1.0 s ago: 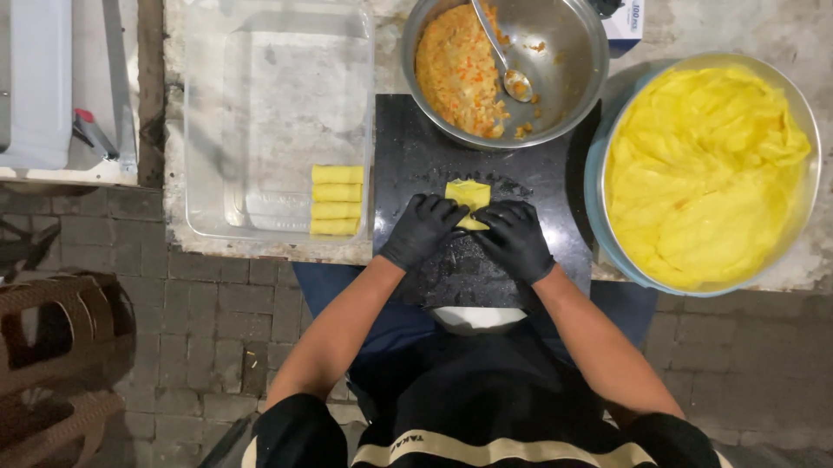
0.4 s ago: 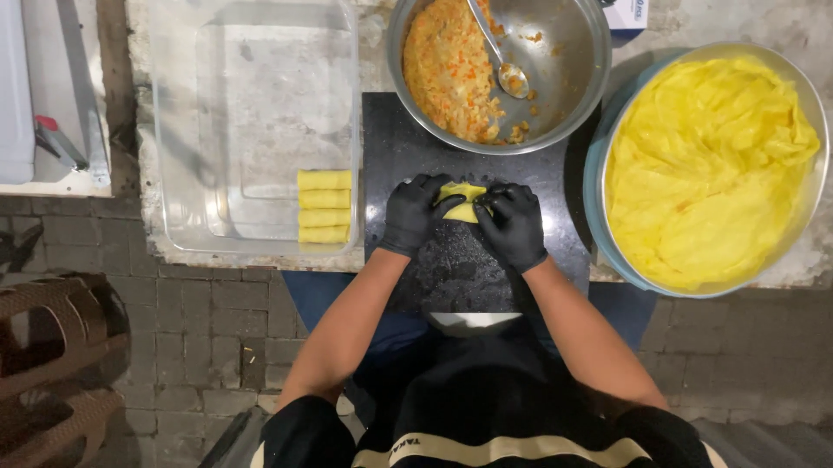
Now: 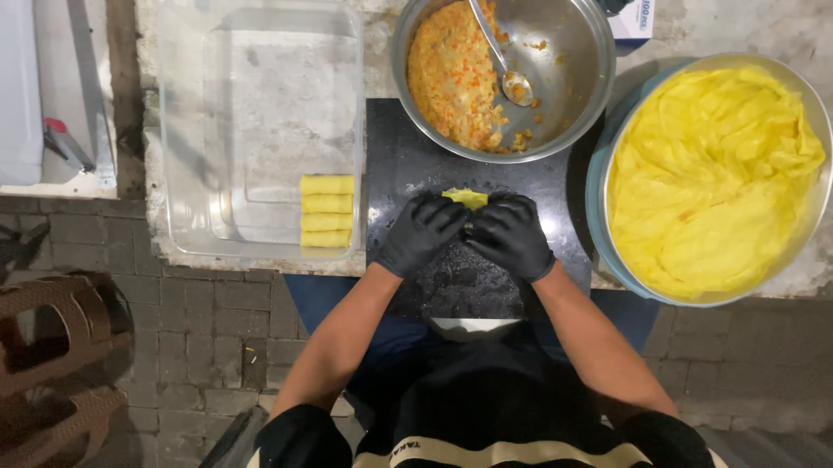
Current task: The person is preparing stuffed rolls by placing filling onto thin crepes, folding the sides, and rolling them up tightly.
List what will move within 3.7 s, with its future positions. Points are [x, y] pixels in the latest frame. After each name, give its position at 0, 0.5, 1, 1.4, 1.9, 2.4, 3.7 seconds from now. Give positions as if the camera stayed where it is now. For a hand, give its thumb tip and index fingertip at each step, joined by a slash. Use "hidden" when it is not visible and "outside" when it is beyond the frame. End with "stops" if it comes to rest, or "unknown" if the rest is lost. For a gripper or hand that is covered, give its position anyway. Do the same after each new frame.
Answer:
yellow stuffed crepe roll: [466, 205] [467, 207] [463, 202] [465, 197] [471, 195] [465, 214] [322, 164]
left hand: [463, 230]/[467, 216] [463, 230]/[462, 188] [459, 216]/[459, 189] [459, 202]/[457, 183] [461, 208]/[467, 182] [457, 210]/[454, 202] [300, 166]/[307, 150]
right hand: [458, 238]/[464, 222] [469, 217]/[478, 195] [475, 194]/[476, 189] [454, 211]/[460, 188] [466, 201]/[474, 179] [449, 227]/[456, 200] [341, 168]/[349, 145]

